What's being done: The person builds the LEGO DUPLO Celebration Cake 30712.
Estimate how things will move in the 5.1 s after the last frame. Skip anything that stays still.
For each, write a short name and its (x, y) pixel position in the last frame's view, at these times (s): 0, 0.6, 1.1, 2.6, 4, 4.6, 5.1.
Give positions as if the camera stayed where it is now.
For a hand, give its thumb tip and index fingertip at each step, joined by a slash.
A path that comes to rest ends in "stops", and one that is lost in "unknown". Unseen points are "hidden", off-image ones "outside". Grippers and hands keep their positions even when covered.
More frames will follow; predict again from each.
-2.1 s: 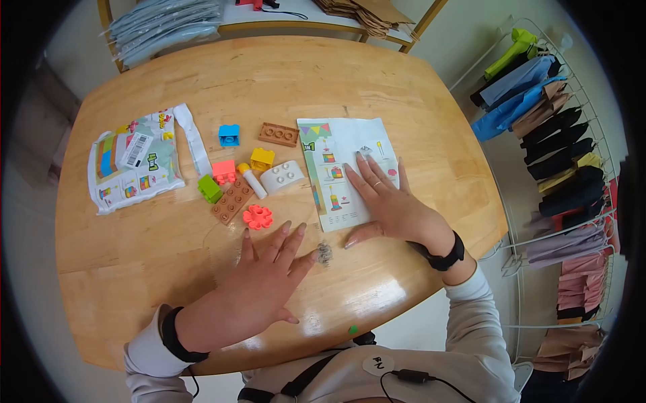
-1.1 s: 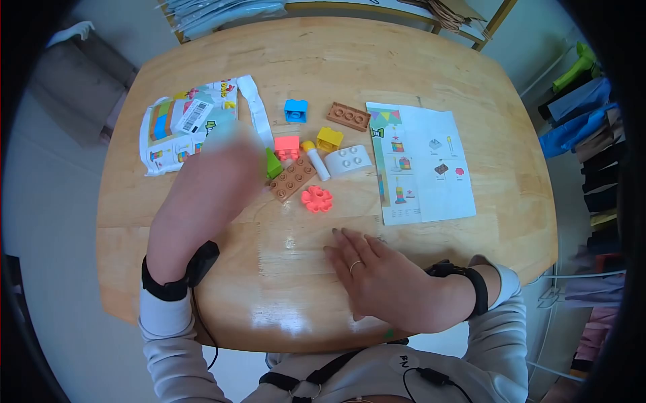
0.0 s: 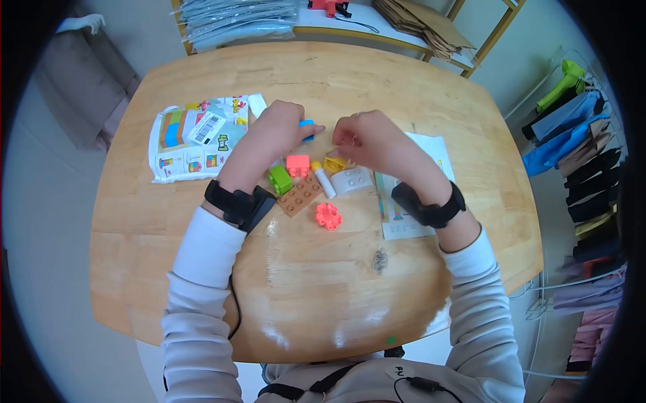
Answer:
blue brick numbered 1: (307, 129) (257, 110) (235, 152) (286, 172) (245, 135) (242, 133) (245, 137)
coral brick numbered 2: (298, 165) (298, 165) (298, 167) (312, 150) (237, 103) stops
green brick numbered 3: (281, 179) (281, 179) (281, 179) (281, 179) (281, 179) (281, 179) (298, 159)
left hand: (316, 129)/(297, 121) (247, 113)/(253, 102) (229, 163)/(233, 136) (296, 184)/(280, 140) (251, 93)/(261, 81) (242, 92)/(257, 80) (249, 95)/(259, 78)
right hand: (337, 149)/(345, 141) (334, 144)/(330, 128) (308, 178)/(282, 158) (333, 164)/(307, 128) (347, 148)/(333, 117) (339, 158)/(310, 136) (300, 171)/(287, 151)

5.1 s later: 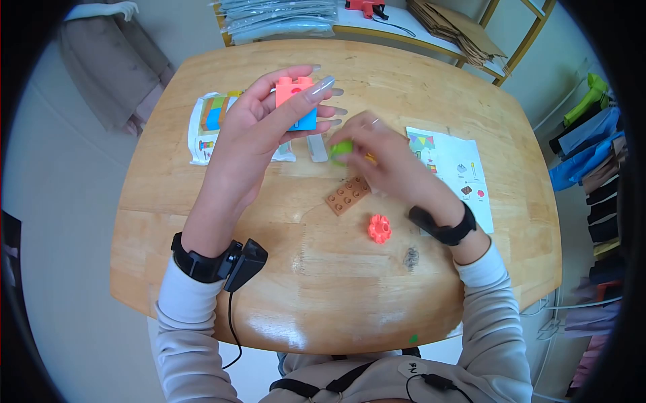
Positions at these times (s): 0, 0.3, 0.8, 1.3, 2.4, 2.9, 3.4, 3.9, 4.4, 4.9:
blue brick numbered 1: (304, 121) (338, 175) (338, 199) (351, 207) (308, 174) (331, 194) (336, 204) (312, 183) (325, 209) (332, 215)
coral brick numbered 2: (293, 91) (342, 136) (349, 172) (355, 179) (309, 155) (338, 176) (341, 185) (315, 163) (335, 194) (340, 201)
green brick numbered 3: (341, 152) (413, 80) (378, 137) (325, 149) (318, 116) (344, 156) (341, 162) (317, 145) (334, 168) (349, 176)
yellow brick numbered 4: (373, 148) (373, 148) (373, 148) (373, 148) (373, 148) (373, 150) (372, 152) (372, 154) (375, 158) (376, 132)
left hand: (311, 81)/(315, 68) (364, 133)/(371, 121) (343, 116)/(385, 146) (360, 145)/(381, 161) (282, 104)/(332, 138) (332, 114)/(358, 145) (326, 104)/(365, 134) (303, 105)/(329, 126) (362, 142)/(359, 155) (325, 111)/(363, 137)
right hand: (345, 162)/(333, 142) (443, 83)/(409, 55) (375, 163)/(385, 120) (362, 181)/(361, 119) (322, 128)/(313, 102) (336, 208)/(348, 138) (338, 211)/(343, 150) (380, 158)/(368, 134) (377, 178)/(384, 139) (387, 140)/(377, 105)

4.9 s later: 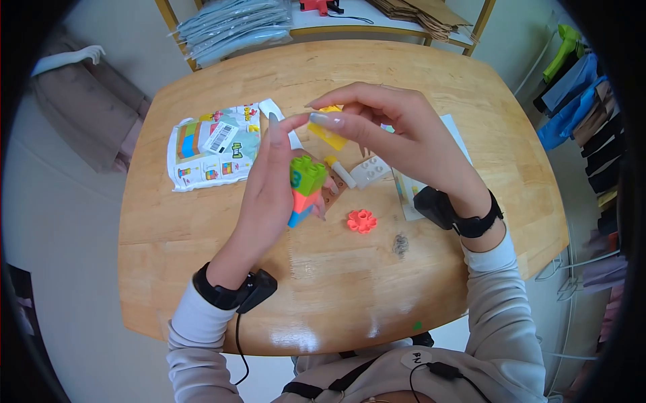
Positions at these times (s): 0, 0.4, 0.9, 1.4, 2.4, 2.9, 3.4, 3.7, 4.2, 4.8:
blue brick numbered 1: (299, 216) (293, 221) (295, 219) (301, 228) (321, 202) (314, 201) (310, 202) (312, 200) (316, 204) (324, 204)
coral brick numbered 2: (304, 200) (298, 205) (300, 201) (303, 206) (320, 191) (311, 194) (310, 195) (308, 196) hidden hidden
green brick numbered 3: (307, 175) (300, 183) (301, 179) (302, 183) (317, 178) (307, 183) (312, 187) (312, 187) (311, 196) (316, 200)
yellow brick numbered 4: (328, 127) (308, 153) (302, 153) (299, 158) (315, 159) (321, 167) (325, 174) (314, 168) (313, 184) (302, 197)
brown 2x4 plate: (333, 190) (333, 190) hidden hidden (319, 207) (314, 205) (313, 206) (315, 204) (307, 206) (320, 205)
left hand: (267, 120)/(319, 134) (251, 124)/(303, 117) (266, 117)/(318, 135) (248, 115)/(307, 110) (298, 214)/(292, 194) (296, 213)/(293, 199) (292, 214)/(293, 196) (293, 215)/(292, 198) (299, 216)/(293, 194) (303, 214)/(296, 186)
right hand: (334, 133)/(320, 101) (305, 161)/(299, 141) (308, 223)/(286, 132) (311, 226)/(282, 131) (310, 173)/(310, 148) (319, 188)/(312, 165) (328, 192)/(315, 172) (323, 186)/(301, 159) (320, 193)/(296, 169) (332, 197)/(308, 157)

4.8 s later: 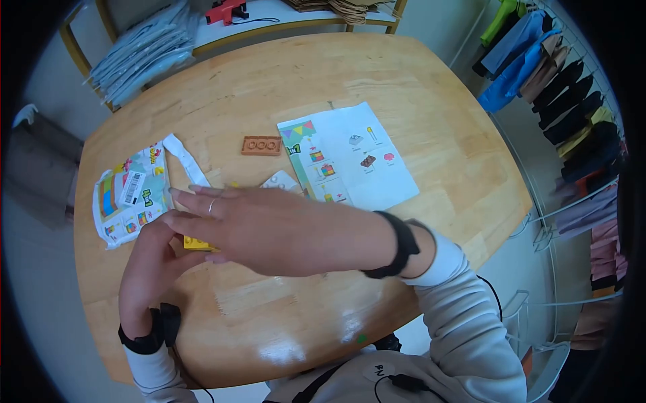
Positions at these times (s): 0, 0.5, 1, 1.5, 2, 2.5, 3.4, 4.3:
blue brick numbered 1: (224, 242) (230, 240) (227, 244) (206, 239) (201, 250) (200, 252) (186, 250) (174, 248)
coral brick numbered 2: hidden (222, 238) (218, 244) (197, 239) (187, 250) (184, 254) (170, 255) (170, 244)
green brick numbered 3: (212, 241) (218, 242) (216, 245) (192, 239) (187, 246) (187, 247) (171, 244) (167, 239)
yellow brick numbered 4: (198, 242) (204, 235) (203, 237) (179, 231) (182, 230) (187, 228) (166, 227) (156, 227)
brown 2x4 plate: (224, 242) (231, 241) (229, 244) (210, 238) (205, 242) (205, 247) (190, 243) (179, 244)
brown 2x4 plate: (261, 145) (261, 145) (261, 145) (261, 145) (261, 145) (257, 148) (249, 153) (211, 256)
white candle with yellow flame: hidden (241, 198) (241, 198) (241, 198) (232, 195) (158, 198) (152, 206) (134, 217)
left hand: (209, 255)/(198, 227) (220, 254)/(202, 231) (215, 257)/(194, 235) (196, 252)/(181, 229) (193, 252)/(175, 229) (192, 253)/(174, 221) (178, 254)/(157, 231) (197, 297)/(182, 261)
right hand: (215, 243)/(174, 213) (311, 151)/(295, 147) (305, 161)/(289, 153) (303, 137)/(286, 123) (233, 200)/(226, 180) (156, 206)/(159, 191) (257, 159)/(254, 133) (267, 199)/(248, 182)

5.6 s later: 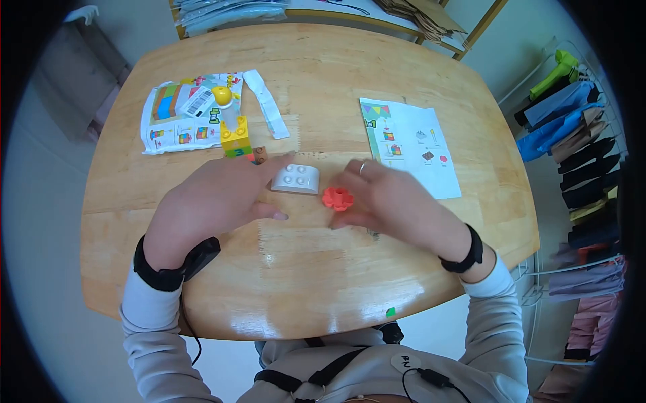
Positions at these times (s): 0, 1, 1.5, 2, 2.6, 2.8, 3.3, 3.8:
blue brick numbered 1: (252, 160) (252, 160) (252, 160) (252, 160) (252, 160) (257, 161) (272, 164) (270, 170)
coral brick numbered 2: (248, 157) (248, 157) (248, 157) (248, 157) (248, 157) (253, 155) (266, 158) (264, 164)
green brick numbered 3: (239, 152) (239, 152) (239, 152) (239, 152) (239, 152) (243, 149) (252, 155) (251, 161)
yellow brick numbered 4: (235, 133) (235, 133) (235, 133) (235, 133) (235, 133) (237, 134) (246, 141) (245, 147)
brown 2x4 plate: (256, 155) (256, 155) (256, 155) (256, 155) (256, 155) (266, 156) (279, 160) (277, 165)
white candle with yellow flame: (227, 108) (227, 108) (227, 108) (227, 108) (227, 108) (229, 109) (237, 116) (236, 122)
white curved brick: (296, 178) (299, 195) (303, 193) (290, 196) (300, 190) stops
coral flower piece: (338, 198) (298, 178) stops
left hand: (278, 211)/(287, 157) (276, 196)/(266, 182) (277, 196)/(268, 183) (280, 194)/(273, 180) (218, 182)/(201, 148) (235, 173)/(218, 146) (239, 171)/(233, 151) (236, 178)/(234, 156)
right hand: (342, 220)/(343, 183) (303, 166)/(306, 170) (300, 172)/(309, 166) (300, 199)/(291, 166) (437, 149)/(449, 139) (447, 157)/(457, 153) (451, 163)/(462, 166) (459, 163)/(470, 166)

